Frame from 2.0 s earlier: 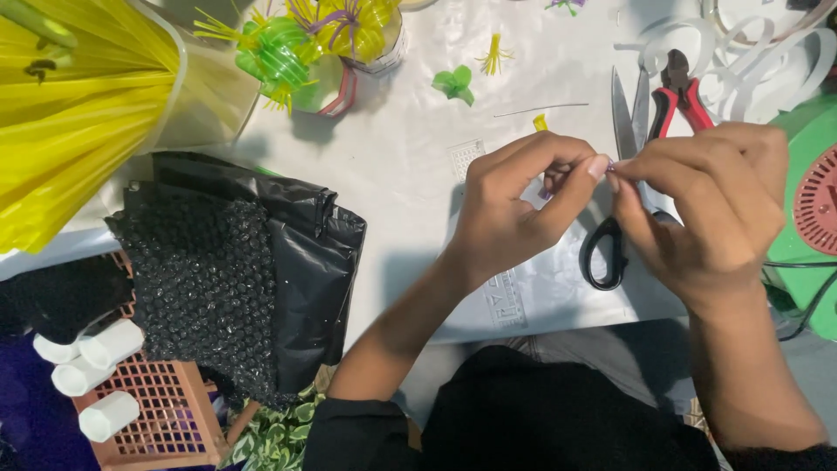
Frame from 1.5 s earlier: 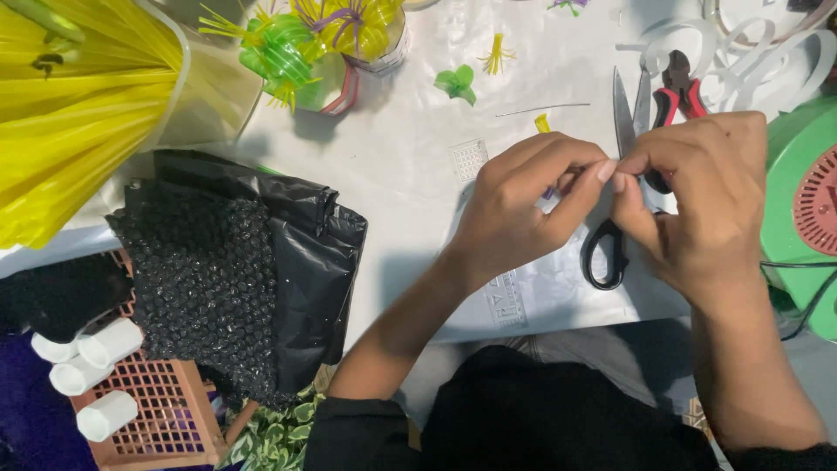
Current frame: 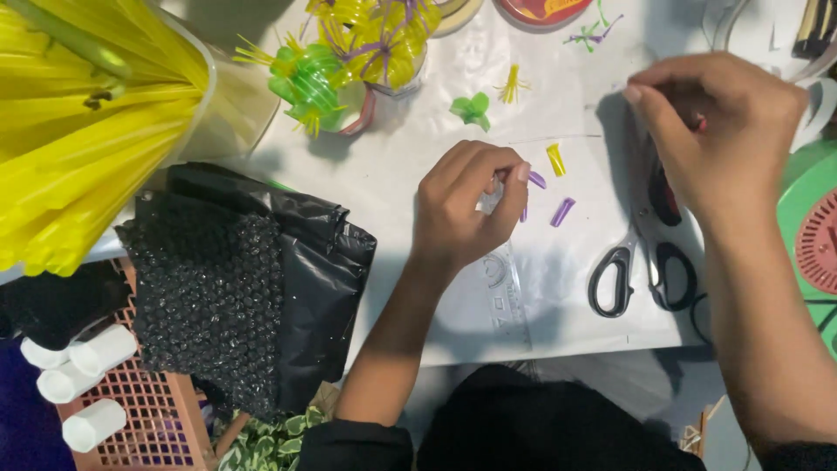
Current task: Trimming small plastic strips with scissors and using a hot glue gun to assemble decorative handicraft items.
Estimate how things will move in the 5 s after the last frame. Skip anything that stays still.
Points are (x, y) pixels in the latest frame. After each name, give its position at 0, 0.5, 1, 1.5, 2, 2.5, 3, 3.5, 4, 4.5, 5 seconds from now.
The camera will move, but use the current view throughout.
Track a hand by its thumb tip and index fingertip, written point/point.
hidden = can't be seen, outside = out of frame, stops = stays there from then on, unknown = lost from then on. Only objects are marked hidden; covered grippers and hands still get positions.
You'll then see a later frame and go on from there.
purple straw piece: (536, 179) (519, 172) (548, 187) (548, 183) (547, 188) (543, 189) (513, 202) (518, 210) stops
left hand: (514, 165)/(521, 181) (498, 155)/(503, 171) (535, 182)/(545, 176) (539, 179)/(550, 159) (539, 181)/(552, 171) (532, 177)/(547, 170) (499, 147)/(492, 144) (471, 140)/(467, 172) (540, 178)/(522, 172) (570, 217)/(570, 215) (564, 216)/(564, 218)
right hand: (633, 83)/(641, 84) (635, 29)/(622, 36) (556, 198)/(559, 183) (551, 192)/(561, 177) (553, 199)/(563, 185) (551, 203)/(559, 184) (526, 207)/(530, 210) (561, 200)/(566, 192) (550, 217)/(565, 195) (570, 234)/(582, 185) (573, 233)/(583, 202)

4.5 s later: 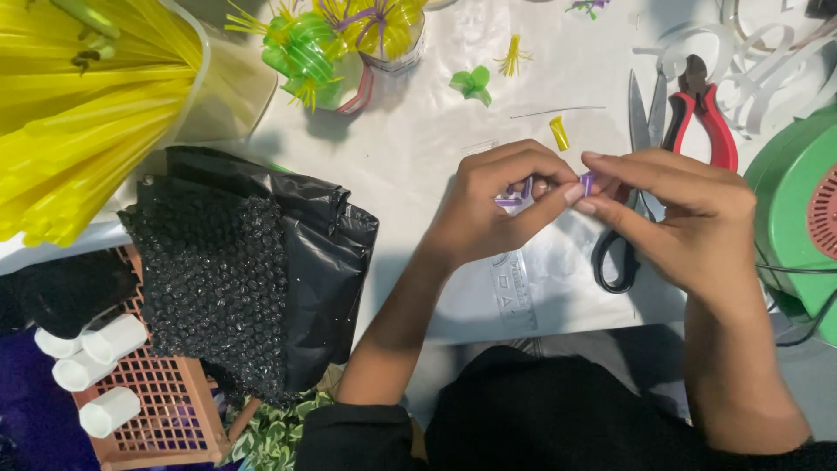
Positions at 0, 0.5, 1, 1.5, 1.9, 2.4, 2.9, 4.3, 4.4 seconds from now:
black-handled scissors: (640, 194) (640, 194) (640, 194) (640, 194) (640, 194) (642, 199) (656, 239) (592, 241) (592, 241)
purple straw piece: (586, 183) (580, 187) (582, 177) (584, 177) (569, 173) (558, 167) (543, 152) (591, 186) (591, 186)
left hand: (577, 192)/(577, 189) (571, 191)/(571, 193) (568, 189)/(571, 194) (572, 181)/(577, 187) (561, 180)/(559, 183) (550, 176)/(550, 169) (539, 162)/(539, 149) (586, 202)/(584, 183) (586, 201)/(582, 183)
right hand: (577, 210)/(589, 159) (581, 210)/(590, 178) (590, 187)/(592, 195) (590, 186)/(592, 194) (621, 208)/(628, 201) (623, 268)/(682, 246) (650, 297)/(674, 283) (596, 322)/(571, 309) (594, 322)/(567, 310)

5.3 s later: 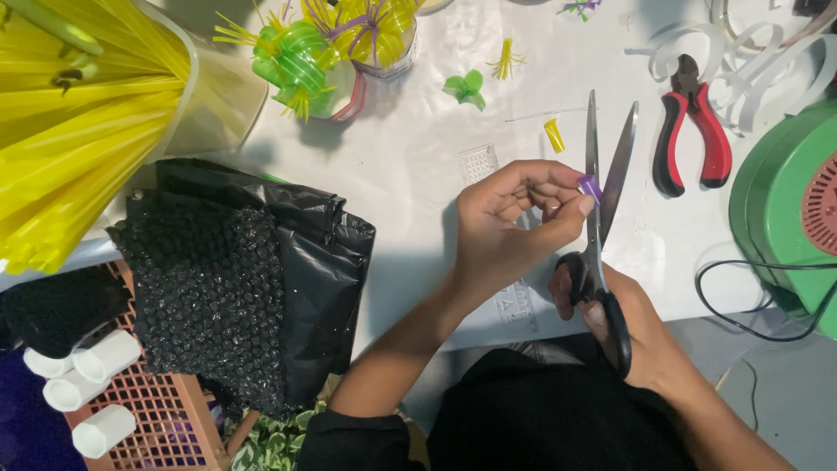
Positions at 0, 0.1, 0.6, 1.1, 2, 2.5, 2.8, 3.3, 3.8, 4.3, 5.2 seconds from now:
purple straw piece: (590, 188) (590, 189) (584, 187) (581, 186) (593, 196) (594, 202) (592, 202) (586, 207) (581, 216) (582, 215) (582, 206)
left hand: (586, 203)/(580, 185) (585, 203)/(579, 185) (583, 202)/(575, 184) (583, 202)/(574, 184) (582, 197)/(574, 216) (580, 204)/(577, 222) (580, 205)/(577, 220) (573, 206)/(569, 225) (570, 218)/(555, 237) (569, 215)/(551, 235) (572, 192)/(572, 212)
right hand: (590, 298)/(566, 308) (591, 298)/(562, 308) (589, 300)/(573, 315) (589, 302)/(580, 314) (593, 305)/(567, 308) (596, 307)/(572, 308) (595, 307)/(573, 314) (595, 308)/(578, 311) (603, 313)/(595, 306) (599, 306)/(593, 297) (608, 306)/(601, 306)

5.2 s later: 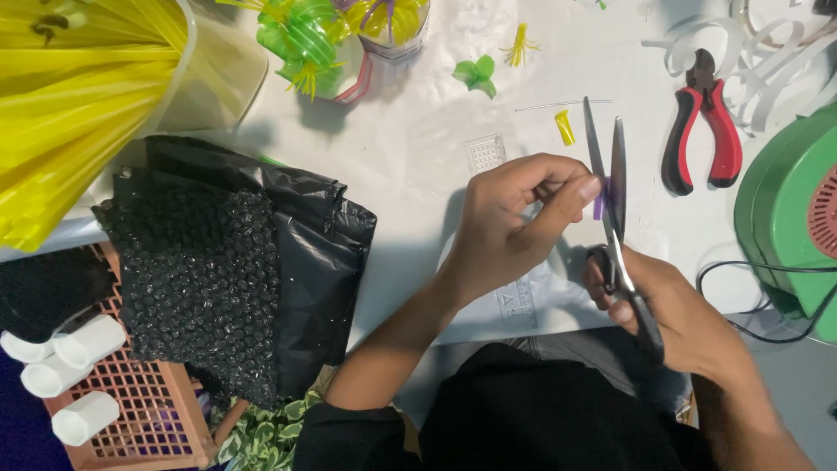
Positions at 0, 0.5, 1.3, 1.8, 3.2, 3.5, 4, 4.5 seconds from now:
black-handled scissors: (615, 246) (619, 251) (617, 249) (616, 248) (610, 227) (618, 259) (634, 265) (628, 268)
purple straw piece: (600, 200) (601, 204) (600, 205) (601, 204) (610, 166) (601, 165) (605, 189) (605, 223)
left hand: (591, 185)/(588, 206) (598, 192)/(593, 204) (596, 191)/(588, 206) (594, 192)/(591, 204) (595, 182)/(598, 185) (587, 177)/(594, 185) (589, 199)/(595, 200) (598, 224)/(598, 236)
right hand: (617, 303)/(606, 303) (630, 306)/(614, 310) (632, 305)/(611, 309) (628, 304)/(608, 308) (590, 280)/(599, 276) (629, 317)/(604, 315) (656, 328)/(621, 324) (658, 331)/(612, 327)

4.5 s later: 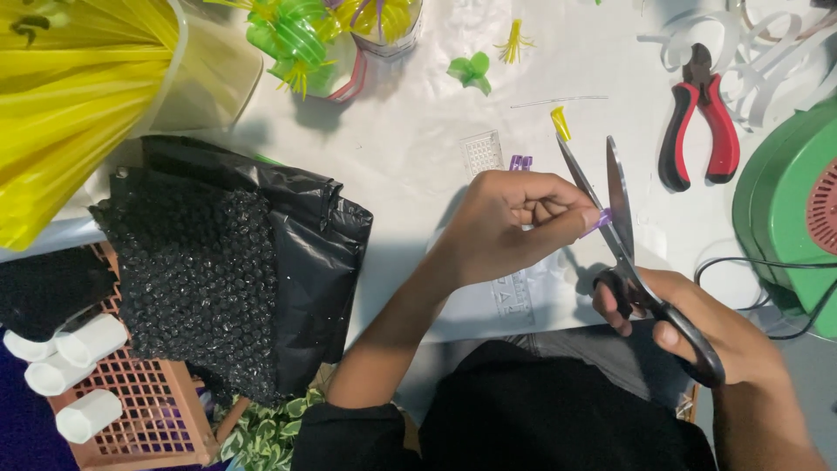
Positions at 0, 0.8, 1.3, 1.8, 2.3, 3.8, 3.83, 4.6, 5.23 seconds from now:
black-handled scissors: (625, 264) (620, 261) (618, 259) (687, 208) (632, 173) (639, 172) stops
purple straw piece: (602, 218) (600, 223) (598, 222) (566, 142) (565, 141) (602, 178) (602, 178) (549, 145) (504, 118)
left hand: (594, 219)/(595, 232) (593, 221)/(592, 234) (588, 219)/(590, 231) (557, 151)/(552, 165) (559, 153)/(558, 154) (590, 191)/(588, 200) (592, 188)/(590, 198) (579, 177)/(592, 186) (497, 121)/(503, 124)
right hand: (654, 327)/(610, 324) (642, 316)/(622, 328) (634, 314)/(624, 328) (655, 267)/(655, 262) (613, 241)/(674, 212) (608, 175)/(613, 189) (608, 177)/(613, 190) (618, 178)/(623, 193) (641, 103)/(642, 111)

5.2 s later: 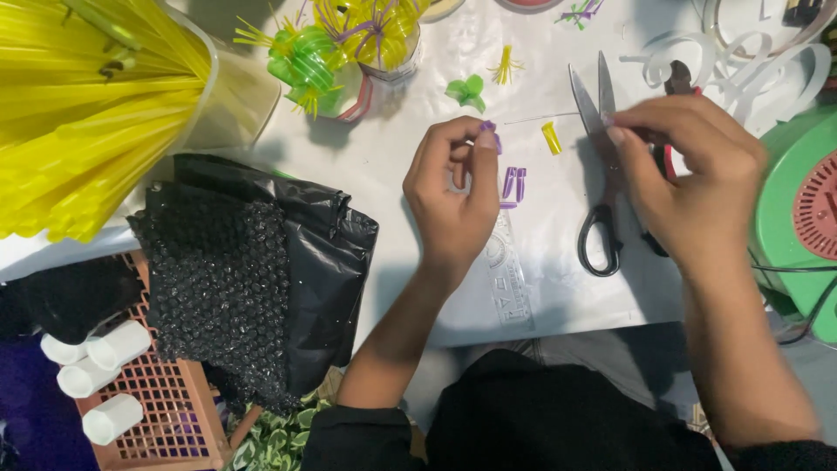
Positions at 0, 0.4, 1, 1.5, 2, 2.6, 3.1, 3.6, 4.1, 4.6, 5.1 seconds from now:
yellow straw piece: (552, 137) (552, 137) (552, 137) (552, 137) (550, 162) (564, 189) (563, 174) (572, 174) (572, 175) (568, 182) (545, 155)
left hand: (483, 137)/(490, 139) (553, 217)/(546, 226) (536, 194)/(540, 206) (508, 144)/(514, 141) (502, 171)/(505, 175) (554, 189)/(554, 192) (550, 183)/(549, 189) (556, 182)/(563, 192) (557, 192)/(543, 169) (558, 199)/(541, 166) (530, 172)/(500, 159)
right hand: (618, 119)/(619, 125) (547, 63)/(541, 60) unknown

